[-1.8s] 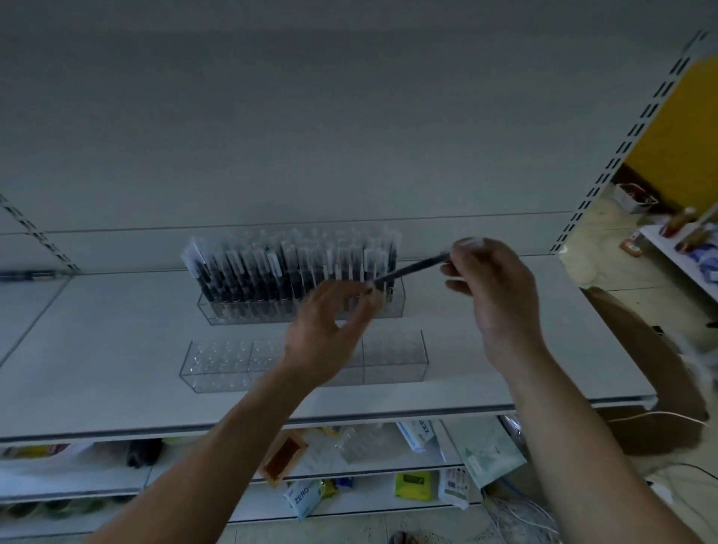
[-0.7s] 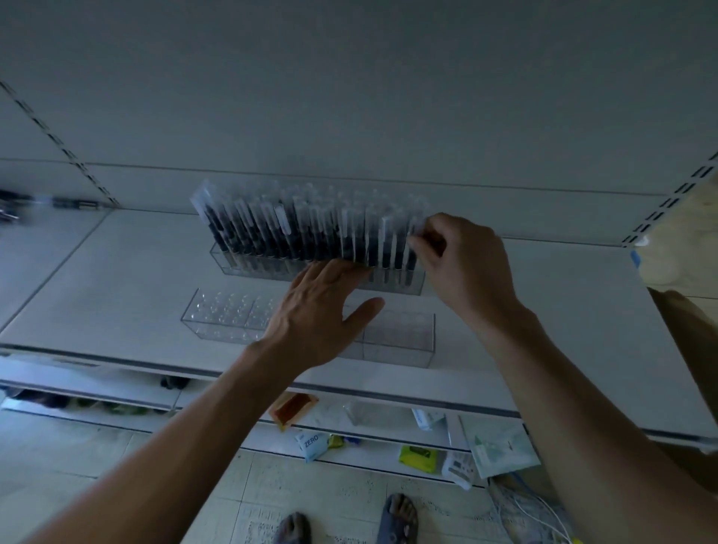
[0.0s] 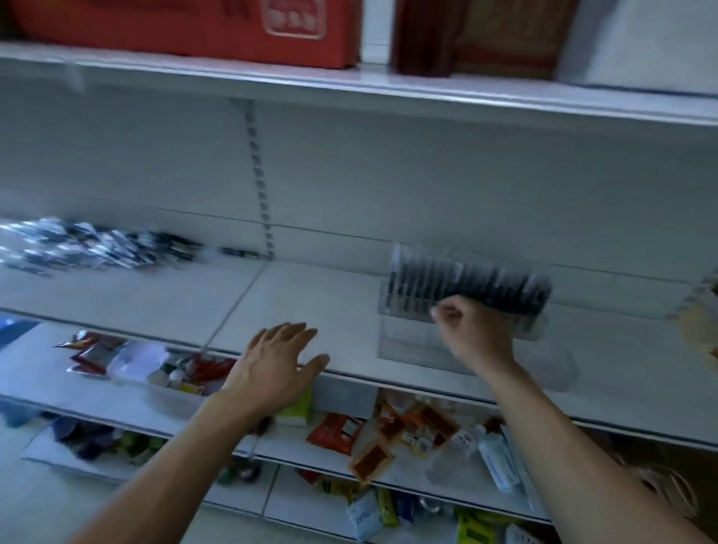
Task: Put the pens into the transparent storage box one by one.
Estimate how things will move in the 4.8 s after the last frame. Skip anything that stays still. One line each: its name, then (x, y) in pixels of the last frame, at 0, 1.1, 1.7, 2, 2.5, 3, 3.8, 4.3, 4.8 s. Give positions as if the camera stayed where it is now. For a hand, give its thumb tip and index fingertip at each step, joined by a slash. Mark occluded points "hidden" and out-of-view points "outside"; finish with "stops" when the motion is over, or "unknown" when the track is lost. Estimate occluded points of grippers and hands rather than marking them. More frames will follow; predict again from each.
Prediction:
black pen with clear cap: hidden hidden hidden hidden (119, 253) (153, 235) (435, 396) (572, 371) (535, 315)
black pen with clear cap: hidden hidden hidden hidden hidden (114, 239) (397, 356) (521, 318) (496, 292)
black pen with clear cap: hidden hidden hidden hidden hidden hidden (389, 352) (505, 317) (482, 296)
left hand: (328, 352)/(317, 322) (91, 271)/(78, 250) (83, 259)/(84, 238) (49, 265)/(75, 251) (61, 251)/(72, 260) (99, 239)/(118, 235) (384, 370)/(391, 370) (515, 323)/(515, 330) (484, 303)/(494, 306)
right hand: (433, 306)/(437, 308) (108, 262)/(131, 235) (126, 270)/(130, 262) (123, 265)/(131, 262) (113, 252)/(131, 255) (154, 254)/(153, 253) (406, 421)/(405, 417) (545, 373)/(535, 379) (518, 320)/(515, 320)

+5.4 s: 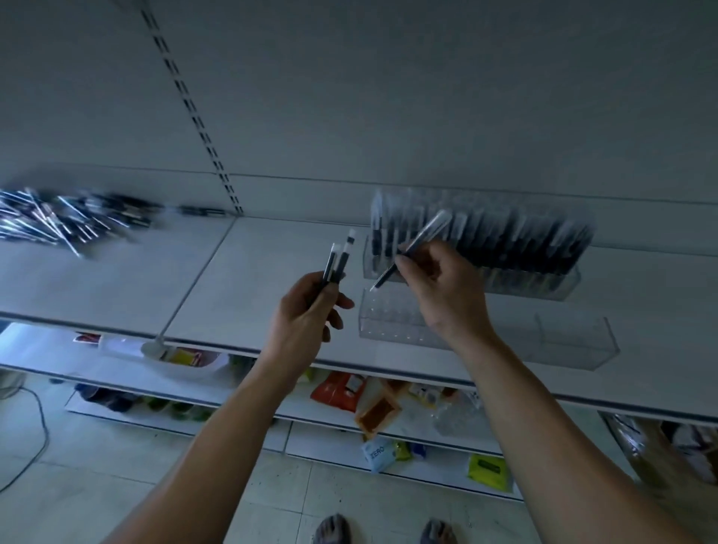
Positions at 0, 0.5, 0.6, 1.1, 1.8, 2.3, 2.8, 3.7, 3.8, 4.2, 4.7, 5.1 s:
black pen with clear cap: (411, 249) (396, 248) (391, 251) (379, 279) stops
black pen with clear cap: (341, 264) (327, 267) (333, 267) (334, 267) (386, 325) (420, 240) (393, 281) stops
black pen with clear cap: (328, 273) (314, 275) (319, 277) (319, 280) (364, 321) (335, 309) (336, 328) (458, 272) (449, 260) (405, 282) (409, 281) (398, 283)
left hand: (331, 286)/(345, 277) (320, 293)/(332, 282) (323, 295)/(337, 284) (325, 295)/(340, 283) (377, 325)/(388, 334) (326, 315)/(349, 327) (333, 318)/(347, 317) (390, 339)/(389, 304) (386, 351)/(387, 305) (380, 349)/(387, 306) (371, 356)/(373, 300) (166, 402)/(188, 349)
right hand: (399, 255)/(399, 256) (385, 256)/(393, 261) (383, 259)/(394, 267) (373, 285)/(380, 283) (393, 327)/(389, 313) (407, 256)/(408, 255) (385, 291)/(393, 286) (471, 257)/(468, 259) (455, 245)/(456, 253) (395, 269)/(407, 273) (405, 280)/(414, 275) (241, 315)/(261, 298)

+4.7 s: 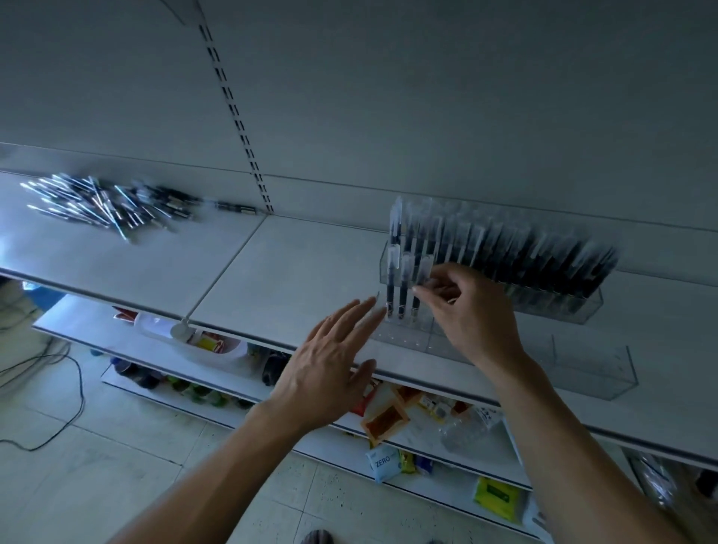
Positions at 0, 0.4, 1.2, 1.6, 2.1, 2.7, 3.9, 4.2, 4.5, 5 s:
black pen with clear cap: hidden hidden hidden hidden (147, 217) (148, 218) (397, 413) (443, 346) (466, 280) (434, 293)
black pen with clear cap: hidden hidden hidden hidden (94, 211) (115, 208) (334, 359) (364, 323) (370, 303) (384, 315)
black pen with clear cap: hidden hidden hidden hidden (84, 220) (99, 213) (319, 356) (343, 320) (351, 304) (369, 324)
left hand: (376, 357)/(382, 303) (183, 376)/(208, 332) (105, 243)/(93, 215) (117, 224)/(125, 212) (94, 215)/(90, 202) (103, 212)/(98, 222) (327, 362)/(337, 369) (351, 325)/(359, 333) (359, 310)/(362, 320) (378, 329)/(386, 334)
right hand: (416, 286)/(426, 283) (257, 304)/(278, 291) (116, 223)/(145, 198) (138, 228)/(152, 224) (154, 224)/(158, 220) (147, 221)/(157, 219) (378, 417)/(377, 422) (429, 349)/(435, 349) (446, 284)/(451, 289) (428, 296)/(433, 298)

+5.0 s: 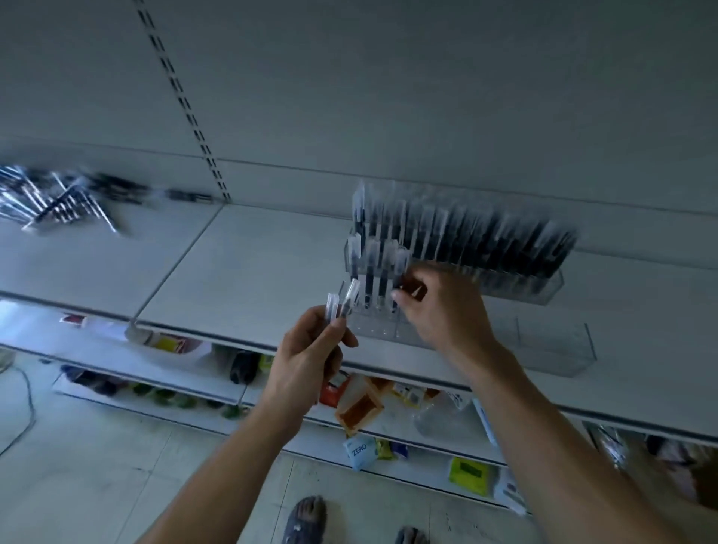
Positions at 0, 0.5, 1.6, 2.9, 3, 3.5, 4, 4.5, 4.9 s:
black pen with clear cap: (347, 305) (368, 306) (442, 260) (411, 279) stops
black pen with clear cap: (330, 315) (349, 318) (347, 330) (441, 316) (460, 292) (424, 289) (425, 283) stops
left hand: (340, 320)/(349, 326) (359, 326)/(369, 327) (353, 331)/(369, 340) (421, 341)/(420, 310) (402, 351)/(396, 303) (386, 359)/(392, 305) (383, 365)/(391, 303) (175, 413)/(198, 365) outside
right hand: (393, 283)/(397, 285) (389, 283)/(396, 284) (450, 241)/(456, 251) (444, 295)/(437, 302) (476, 264)/(470, 272) (420, 269)/(430, 277) (418, 281)/(431, 294) (336, 303)/(352, 308) (65, 300)/(107, 267)

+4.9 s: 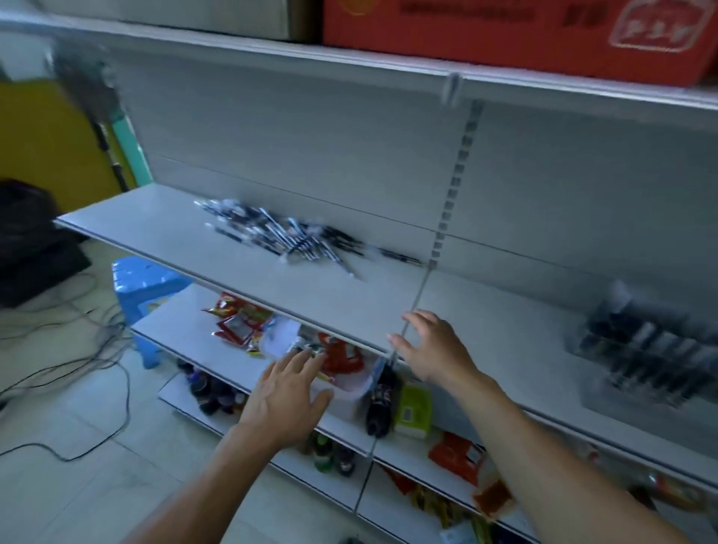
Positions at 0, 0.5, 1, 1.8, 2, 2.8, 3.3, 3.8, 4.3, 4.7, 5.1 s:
black pen with clear cap: hidden hidden (328, 251) (339, 263) (340, 266) (505, 371) outside outside outside (716, 390) outside
black pen with clear cap: hidden hidden (304, 239) (323, 260) (325, 262) (472, 327) (716, 487) (711, 413) (712, 420) outside outside
black pen with clear cap: hidden hidden hidden (314, 271) (316, 271) (459, 342) (683, 491) (669, 437) (688, 443) outside outside
left hand: (333, 380)/(325, 340) (301, 276)/(287, 248) (303, 257)/(309, 243) (313, 267)/(316, 270) (313, 262)/(321, 268) (456, 345)/(469, 340) (675, 494)/(701, 504) (674, 421)/(686, 429) (700, 446)/(687, 438) outside outside
right hand: (390, 331)/(402, 309) (313, 264)/(333, 249) (330, 267)/(332, 265) (341, 271)/(346, 271) (346, 269)/(351, 274) (505, 379)/(504, 373) outside outside outside (710, 394)/(707, 387) outside

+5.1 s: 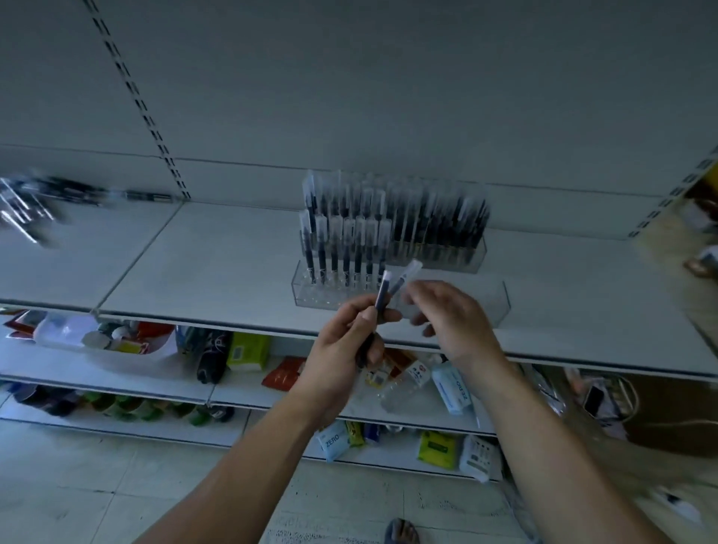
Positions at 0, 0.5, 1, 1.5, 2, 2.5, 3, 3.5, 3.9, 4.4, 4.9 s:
black pen with clear cap: (393, 290) (437, 230) (394, 258) (396, 255) (396, 255) (396, 255) (396, 255) (396, 255) hidden hidden hidden
black pen with clear cap: (374, 317) (358, 315) (355, 317) (387, 287) (453, 239) (413, 254) (408, 259) (408, 260) hidden hidden hidden
left hand: (373, 313)/(391, 302) (354, 313)/(369, 303) (353, 304)/(368, 295) (372, 277)/(383, 274) (386, 317)/(383, 272) (376, 331)/(380, 280) (374, 334)/(379, 281) (374, 330)/(371, 271) (149, 390)/(162, 338) outside outside
right hand: (409, 285)/(404, 299) (441, 215)/(437, 231) (390, 250)/(398, 255) (420, 298)/(410, 301) (464, 228)/(460, 237) (414, 238)/(420, 242) (405, 244)/(416, 251) (401, 249)/(419, 257) (247, 289)/(268, 297) (20, 276)/(53, 248) outside/(14, 196)

